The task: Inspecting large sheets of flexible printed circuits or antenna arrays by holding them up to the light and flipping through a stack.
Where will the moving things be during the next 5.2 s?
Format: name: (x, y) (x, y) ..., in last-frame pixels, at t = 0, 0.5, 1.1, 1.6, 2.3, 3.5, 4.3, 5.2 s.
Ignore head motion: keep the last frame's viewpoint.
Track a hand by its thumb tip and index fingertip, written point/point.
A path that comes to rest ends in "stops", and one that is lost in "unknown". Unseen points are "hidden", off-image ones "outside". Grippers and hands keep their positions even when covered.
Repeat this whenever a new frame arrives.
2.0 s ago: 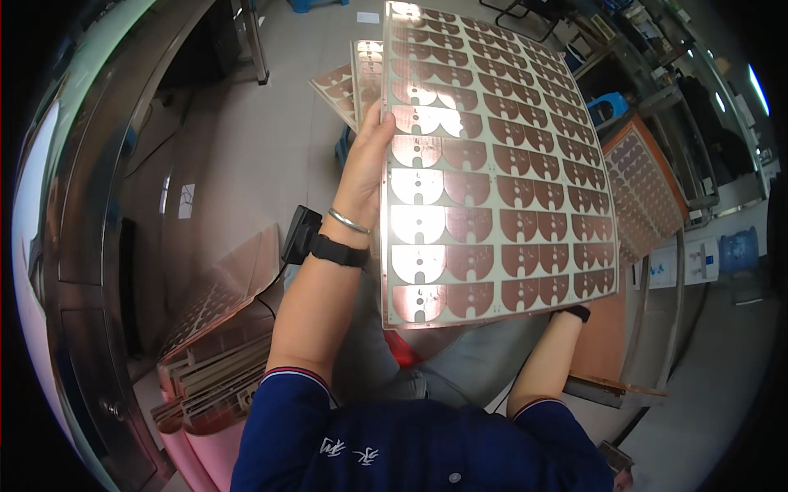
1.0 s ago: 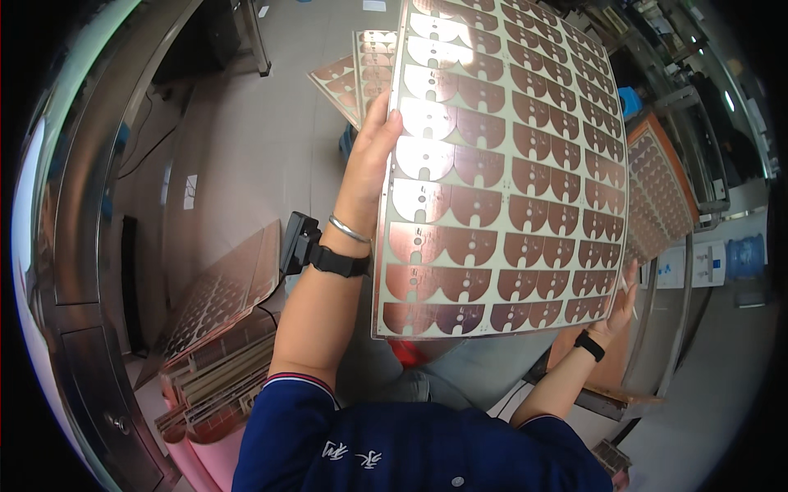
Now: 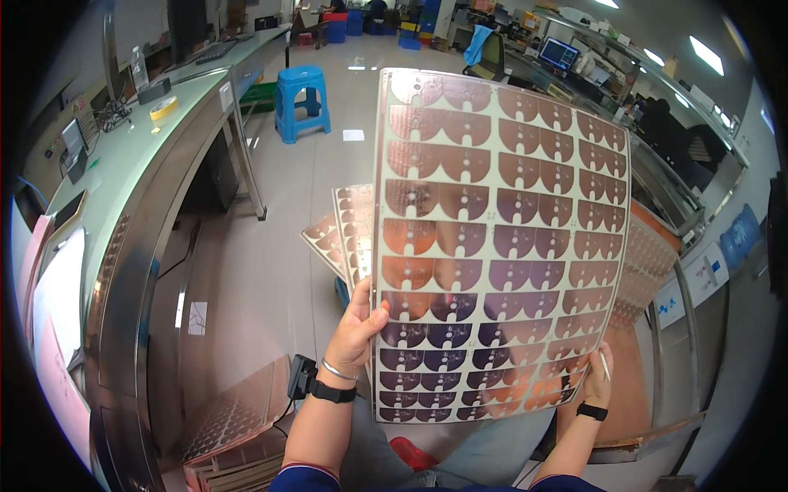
copper-patterned circuit sheet: (511, 246) (526, 252) (538, 259) (542, 267) (530, 286) (544, 326) (537, 341) (633, 340)
thin white pen: (605, 365) (612, 379) (617, 391) (619, 394) (613, 386) (621, 382) (611, 372) (638, 380)
left hand: (386, 310)/(384, 270) (380, 303)/(371, 268) (378, 299)/(371, 265) (376, 300)/(372, 266) (380, 302)/(374, 269) (376, 291)/(378, 266) (374, 287)/(388, 271) (344, 282)/(344, 268)
right hand: (593, 351)/(590, 343) (602, 368)/(599, 355) (606, 383)/(602, 368) (608, 385)/(602, 373) (602, 374)/(595, 361) (613, 360)/(602, 349) (598, 368)/(588, 343) (637, 365)/(650, 358)

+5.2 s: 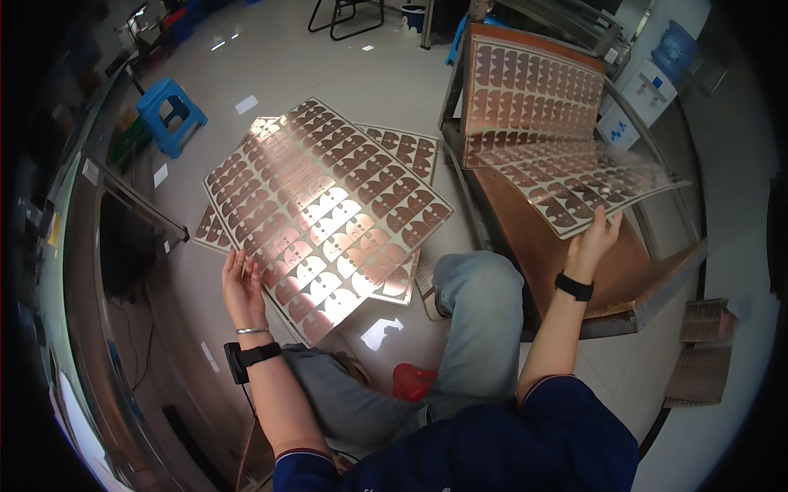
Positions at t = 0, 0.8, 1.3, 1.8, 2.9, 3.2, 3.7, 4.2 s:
copper-patterned circuit sheet: (573, 178) (537, 93) stops
copper-patterned circuit sheet: (323, 212) (315, 208) (336, 196) (353, 169) (354, 183) (369, 176) (368, 169) (379, 158)
thin white pen: (608, 223) (464, 171) (473, 181) hidden (561, 187) (563, 185) (549, 187) (545, 187)
left hand: (237, 260)/(235, 248) (245, 263)/(238, 254) (246, 249)/(242, 240) (234, 243)/(230, 228) (229, 248)/(229, 230) (227, 248)/(223, 230) (225, 244)/(227, 229) (238, 252)/(237, 229)
right hand: (599, 206)/(613, 192) (449, 163)/(444, 155) (453, 182)/(450, 172) (507, 148)/(486, 146) (525, 154)/(501, 151) (524, 157)/(503, 154) (517, 162)/(500, 156) (518, 165)/(501, 168)

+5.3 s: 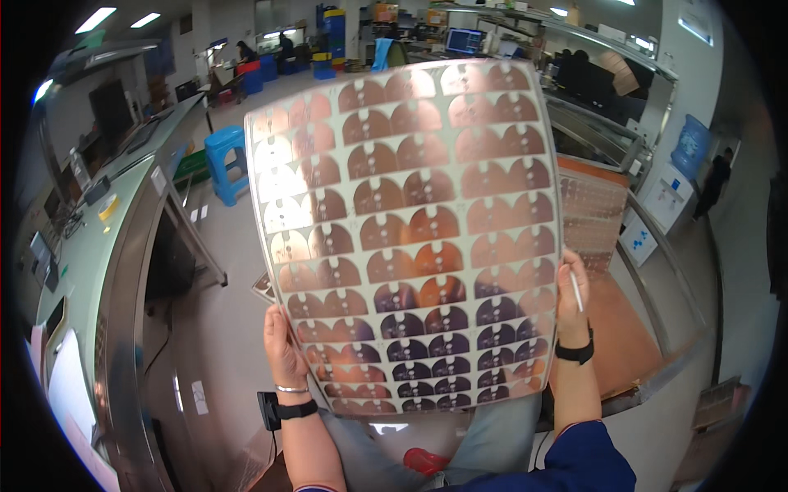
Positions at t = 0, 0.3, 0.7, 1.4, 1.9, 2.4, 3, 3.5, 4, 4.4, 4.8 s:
copper-patterned circuit sheet: (412, 240) (371, 194) (428, 292) (426, 312) (435, 318) (438, 325) (436, 329) (436, 328) (432, 321) (429, 312) (430, 308)
thin white pen: (576, 292) (574, 252) hidden hidden (575, 308) (581, 309) (585, 312) (585, 317) (583, 311) (582, 322) (579, 320)
left hand: (282, 313)/(285, 306) (281, 301)/(284, 292) (318, 307)/(312, 288) (319, 319)/(322, 298) (315, 313)/(316, 293) (305, 317)/(307, 298) (310, 317)/(316, 299) (309, 318)/(309, 299) (306, 316)/(304, 297) stops
right hand: (563, 265)/(553, 256) (564, 235)/(561, 223) (550, 265)/(543, 251) (551, 292)/(540, 276) (562, 290)/(552, 273) (561, 291)/(552, 276) (568, 293)/(560, 279) (570, 298)/(560, 281) (564, 298)/(545, 287) (563, 302)/(548, 289) (560, 306)/(546, 293)

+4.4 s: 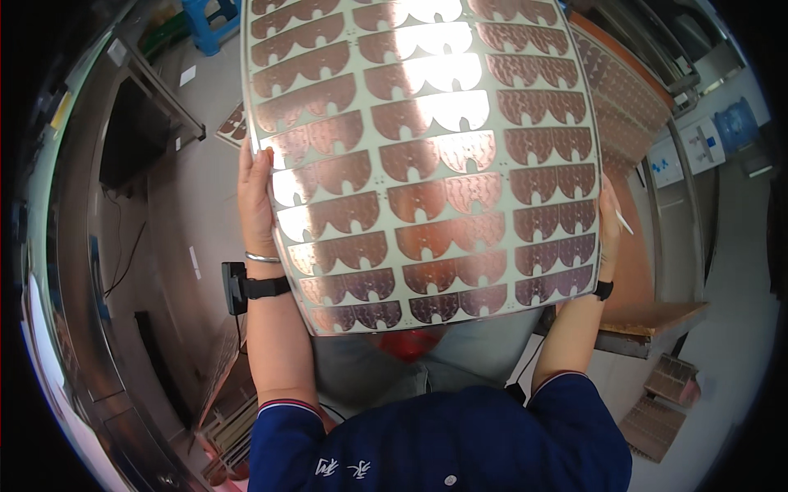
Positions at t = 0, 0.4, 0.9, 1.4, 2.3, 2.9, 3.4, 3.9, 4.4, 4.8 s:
copper-patterned circuit sheet: (431, 148) (430, 141) (420, 136) (417, 131) (426, 86) (439, 63) (436, 66) (488, 97) (645, 141) (606, 193)
thin white pen: (623, 223) (619, 217) (611, 211) (603, 210) (612, 221) (616, 234) (616, 234) (617, 233) (655, 258) (639, 175)
left hand: (260, 151)/(259, 124) (257, 148)/(258, 122) (243, 150)/(261, 117) (245, 145)/(272, 112) (249, 153)/(258, 123) (253, 158)/(260, 127) (258, 154)/(263, 126) (252, 143)/(264, 113) (243, 149)/(251, 128) (246, 151)/(249, 133)
right hand: (607, 187)/(588, 163) (602, 189)/(584, 168) (592, 184)/(578, 166) (582, 189)/(572, 173) (595, 194)/(584, 173) (602, 207)/(588, 184) (600, 210)/(588, 185) (606, 211)/(601, 189) (659, 235)/(658, 219) (628, 228)/(632, 221)

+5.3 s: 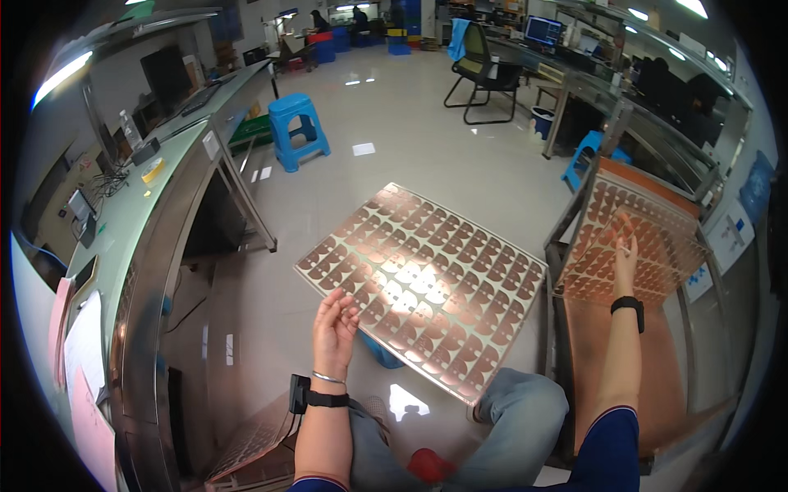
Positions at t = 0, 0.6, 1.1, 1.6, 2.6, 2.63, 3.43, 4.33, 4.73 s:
copper-patterned circuit sheet: (425, 283) (425, 283) (425, 283) (422, 290) (430, 301) (431, 300) (454, 307) (451, 301) (456, 282)
thin white pen: (634, 246) (591, 248) (591, 252) (556, 274) (590, 311) (595, 311) (642, 362) (629, 353) (612, 357)
left hand: (336, 304)/(340, 290) (350, 294)/(353, 285) (325, 301)/(318, 293) (355, 314)/(351, 318) (325, 296)/(329, 287) (326, 295)/(330, 286) (333, 291)/(338, 282) stops
right hand: (621, 237)/(632, 235) (577, 241)/(597, 231) (581, 241)/(591, 236) (545, 269)/(545, 262) (573, 301)/(572, 292) (578, 301)/(577, 291) (632, 336)/(632, 319) (619, 338)/(619, 325) (600, 344)/(590, 346)

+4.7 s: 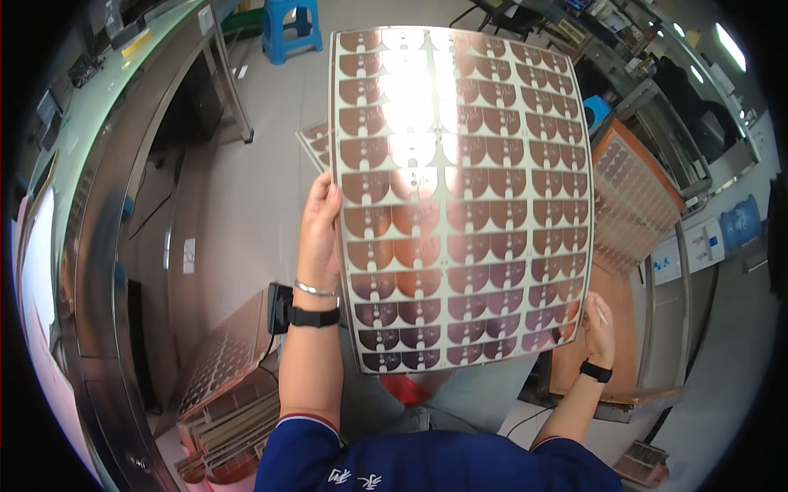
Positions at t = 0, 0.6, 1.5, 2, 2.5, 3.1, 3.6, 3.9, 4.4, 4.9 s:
copper-patterned circuit sheet: (474, 197) (513, 189) (515, 186) (476, 285) (441, 243) (428, 261) (412, 271) (408, 274) (401, 284) (410, 286)
thin white pen: (600, 312) (624, 299) (592, 308) (635, 307) (553, 322) (588, 308) (583, 308) (589, 311) (590, 318) (588, 319)
left hand: (335, 187)/(343, 171) (342, 193)/(354, 178) (376, 313)/(365, 269) (227, 327)/(259, 300) (369, 332)/(354, 283) (324, 307)/(324, 271) (306, 301)/(307, 268) (289, 305)/(290, 273) (267, 309)/(272, 278) (263, 308)/(271, 281)
right hand: (591, 296)/(580, 295) (617, 275)/(607, 266) (596, 294)/(579, 263) (616, 289)/(602, 274) (541, 304)/(536, 276) (577, 292)/(580, 273) (569, 290)/(570, 272) (575, 291)/(572, 273) (577, 295)/(574, 277) (583, 303)/(579, 285)

